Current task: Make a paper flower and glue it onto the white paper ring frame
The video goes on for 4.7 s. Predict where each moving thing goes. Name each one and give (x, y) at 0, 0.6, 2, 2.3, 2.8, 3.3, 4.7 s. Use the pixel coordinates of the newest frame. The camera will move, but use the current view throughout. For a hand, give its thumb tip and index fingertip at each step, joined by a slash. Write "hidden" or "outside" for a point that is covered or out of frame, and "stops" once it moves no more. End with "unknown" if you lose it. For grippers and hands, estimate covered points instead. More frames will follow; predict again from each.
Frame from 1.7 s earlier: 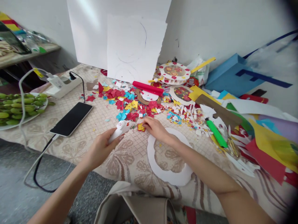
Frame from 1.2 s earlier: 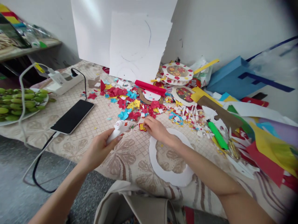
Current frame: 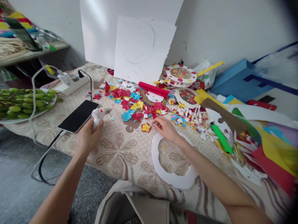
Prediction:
yellow and red paper flower: (146, 128) (146, 128) (160, 129) (161, 132) (175, 125) (217, 113) (175, 125)
left hand: (103, 124)/(102, 122) (103, 128)/(92, 117) (142, 127)/(145, 117) (153, 126)/(153, 130) (137, 121)/(135, 124) (131, 129)/(131, 130) (152, 134)/(154, 138)
right hand: (155, 125)/(153, 126) (152, 128)/(148, 125) (164, 126)/(166, 126) (165, 129)/(167, 129) (180, 123)/(181, 123) (223, 113)/(225, 113) (179, 123)/(181, 123)

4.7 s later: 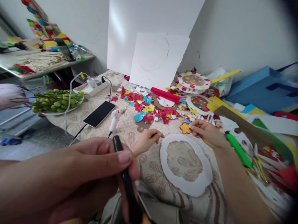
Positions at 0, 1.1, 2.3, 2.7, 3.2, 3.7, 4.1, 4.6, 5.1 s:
yellow and red paper flower: (185, 128) (186, 128) (184, 132) (180, 135) (181, 133) (179, 114) (185, 111) (181, 113) (171, 120)
left hand: (162, 134)/(164, 139) (154, 127)/(155, 131) (143, 139)/(145, 131) (152, 133)/(153, 126) (180, 131)/(181, 135) (178, 113)/(176, 115) (181, 112)/(180, 113) (177, 114)/(176, 115) (168, 120)/(166, 121)
right hand: (190, 127)/(192, 127) (190, 127)/(193, 128) (190, 129)/(191, 130) (184, 132)/(186, 133) (186, 131)/(188, 132) (194, 122)/(191, 127) (193, 118)/(179, 114) (175, 122)/(173, 119) (182, 113)/(168, 117)

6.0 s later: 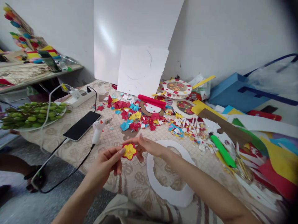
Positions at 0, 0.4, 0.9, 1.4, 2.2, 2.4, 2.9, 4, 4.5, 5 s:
yellow and red paper flower: (129, 151) (110, 144) (120, 132) (158, 121) (161, 120) (162, 120) (164, 122) (161, 129) (160, 132) (160, 135)
left hand: (126, 150)/(127, 155) (106, 146)/(106, 146) (118, 134)/(117, 136) (157, 119)/(155, 124) (160, 118)/(157, 122) (160, 120)/(158, 123) (162, 121)/(161, 125) (162, 122)/(161, 127) (161, 121)/(157, 126) (160, 120)/(158, 118)
right hand: (140, 134)/(124, 149) (153, 119)/(154, 125) (171, 112)/(168, 113) (168, 120)/(166, 119) (177, 118)/(171, 127) (181, 116)/(170, 126) (176, 119)/(177, 130) (167, 129)/(166, 123) (166, 132)/(165, 122) (165, 134)/(163, 123)

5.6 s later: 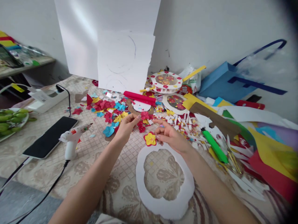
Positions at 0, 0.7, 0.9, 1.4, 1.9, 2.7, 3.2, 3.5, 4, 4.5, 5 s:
yellow and red paper flower: (150, 139) (196, 116) (184, 120) (168, 127) (165, 129) (162, 131) (161, 131) (160, 131) (157, 132) (152, 134) (152, 133)
left hand: (142, 116)/(138, 123) (140, 122)/(137, 125) (138, 119)/(137, 129) (136, 126)/(135, 126) (138, 126)/(133, 129) (139, 125)/(133, 128) (138, 125)/(139, 126) (137, 124)/(136, 128) (142, 126)/(143, 119) (154, 133)/(152, 139) (152, 130)/(150, 137)
right hand: (157, 138)/(153, 122) (202, 116)/(201, 101) (191, 119)/(189, 106) (175, 126)/(172, 113) (171, 128)/(168, 115) (169, 130)/(165, 117) (168, 130)/(164, 117) (167, 130)/(163, 118) (163, 132)/(160, 120) (158, 132)/(156, 123) (157, 132)/(155, 124)

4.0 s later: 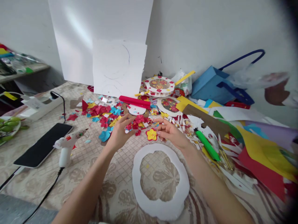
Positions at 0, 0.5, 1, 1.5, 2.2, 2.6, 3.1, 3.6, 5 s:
left hand: (136, 129)/(138, 122) (148, 135)/(147, 142) (147, 133)/(145, 139) (142, 126)/(139, 134) (147, 133)/(144, 135) (147, 134)/(144, 136) (147, 133)/(144, 136) (147, 134)/(144, 136) (147, 136)/(144, 133)
right hand: (157, 134)/(154, 122) (152, 134)/(150, 125) (151, 135)/(149, 126) (152, 133)/(151, 125) (150, 136)/(150, 124) stops

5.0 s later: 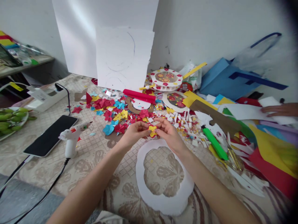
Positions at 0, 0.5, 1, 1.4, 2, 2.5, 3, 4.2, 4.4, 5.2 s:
yellow and red paper flower: (152, 131) (152, 131) (152, 131) (151, 132) (152, 131) (152, 131) (152, 132) (158, 127) stops
left hand: (152, 132)/(149, 128) (152, 132)/(149, 129) (151, 131)/(149, 128) (151, 133)/(149, 129) (150, 127)/(149, 127) (150, 127)/(148, 125) (152, 128)/(150, 127) (143, 122)/(143, 120) (140, 124)/(138, 124) (142, 124)/(143, 123)
right hand: (155, 130)/(154, 120) (155, 131)/(154, 120) (155, 130)/(154, 121) (154, 132)/(153, 121) (155, 130)/(155, 120) (155, 130)/(154, 121) (155, 132)/(154, 121) (161, 126)/(161, 117) stops

